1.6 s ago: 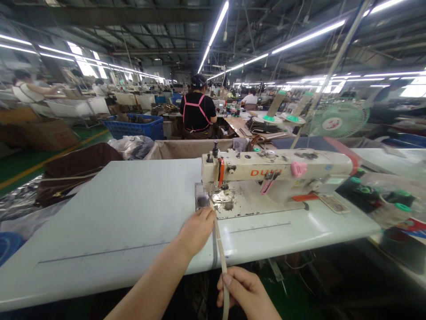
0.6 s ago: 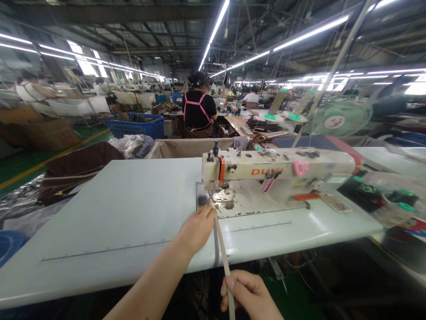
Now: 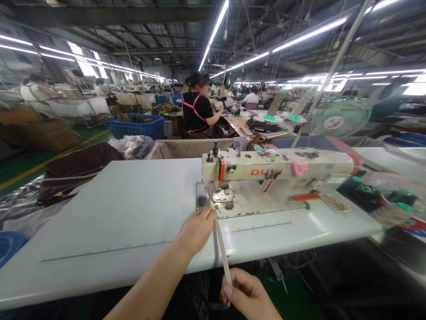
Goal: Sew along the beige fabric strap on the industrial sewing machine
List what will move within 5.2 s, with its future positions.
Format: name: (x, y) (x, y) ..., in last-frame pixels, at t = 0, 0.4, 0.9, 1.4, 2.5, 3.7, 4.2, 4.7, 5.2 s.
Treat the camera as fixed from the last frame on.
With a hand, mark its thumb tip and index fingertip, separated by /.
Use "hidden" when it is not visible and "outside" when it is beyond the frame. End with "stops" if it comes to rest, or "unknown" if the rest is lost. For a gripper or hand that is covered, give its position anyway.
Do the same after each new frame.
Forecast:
beige fabric strap: (222, 247) (223, 248) (222, 251) (222, 249) (222, 251) (224, 264) (222, 247) (220, 234) (220, 242)
right hand: (223, 284)/(225, 297) (222, 268)/(217, 277) (223, 272)/(220, 288) (225, 271)/(221, 293) (222, 271)/(217, 278) (225, 296)/outside (223, 279)/(222, 294) (223, 253)/(220, 263) (219, 261)/(218, 276)

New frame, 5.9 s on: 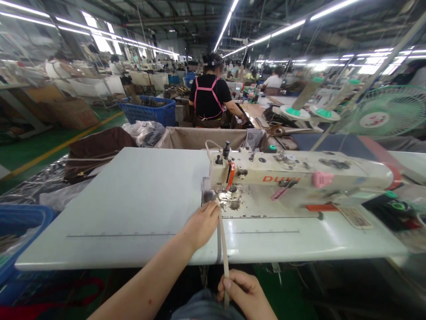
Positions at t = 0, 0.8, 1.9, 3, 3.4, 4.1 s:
right hand: (222, 277)/(218, 292) (220, 266)/(216, 275) (222, 280)/(217, 301) (222, 270)/(217, 280) (222, 271)/(217, 285) (221, 271)/(217, 289)

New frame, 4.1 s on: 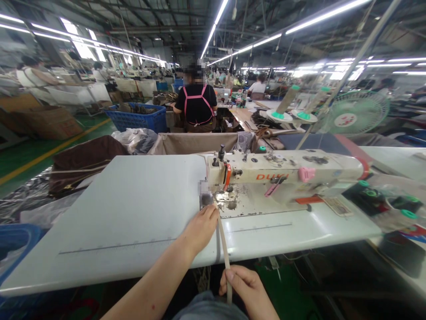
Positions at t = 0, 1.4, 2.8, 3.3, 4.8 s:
right hand: (225, 268)/(221, 286) (225, 267)/(221, 280) (223, 260)/(218, 257) (225, 259)/(220, 266) (223, 261)/(221, 262)

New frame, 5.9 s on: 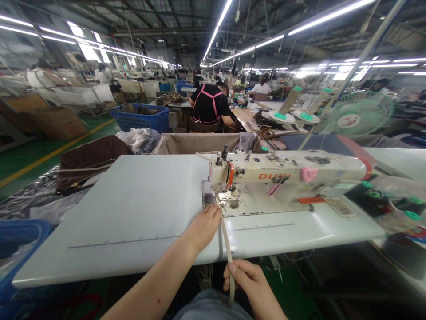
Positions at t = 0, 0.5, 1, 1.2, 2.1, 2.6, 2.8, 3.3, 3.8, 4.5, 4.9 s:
right hand: (228, 262)/(225, 277) (228, 264)/(225, 279) (226, 256)/(222, 259) (228, 256)/(223, 264) (229, 254)/(226, 270) (229, 276)/(229, 295) (228, 280)/(231, 289) (233, 276)/(231, 299) (235, 286)/(232, 310) (229, 276)/(227, 294) (227, 276)/(228, 285)

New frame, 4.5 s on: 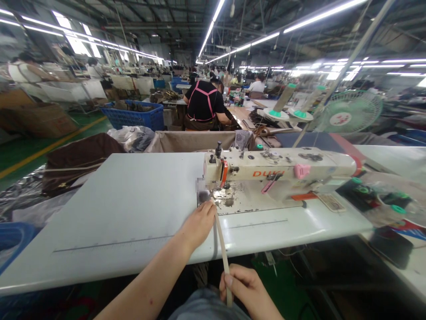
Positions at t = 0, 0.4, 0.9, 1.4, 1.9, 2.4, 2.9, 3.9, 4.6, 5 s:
right hand: (223, 274)/(221, 292) (220, 274)/(222, 283) (223, 266)/(220, 277) (224, 263)/(220, 281) (223, 264)/(219, 285) (219, 274)/(219, 290) (220, 259)/(216, 269) (222, 262)/(219, 280) (216, 272)/(219, 279) (222, 256)/(218, 265)

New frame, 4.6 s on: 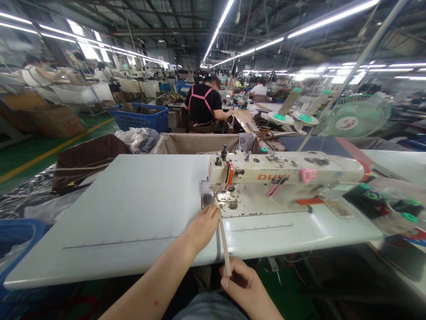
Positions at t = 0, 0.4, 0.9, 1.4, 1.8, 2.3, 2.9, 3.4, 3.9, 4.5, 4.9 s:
right hand: (220, 275)/(223, 282) (227, 259)/(222, 268) (227, 264)/(224, 284) (226, 266)/(224, 289) (225, 272)/(224, 291) (226, 260)/(221, 265) (227, 265)/(223, 282) (228, 265)/(224, 285) (226, 270)/(225, 287) (228, 263)/(223, 274) (228, 263)/(223, 278)

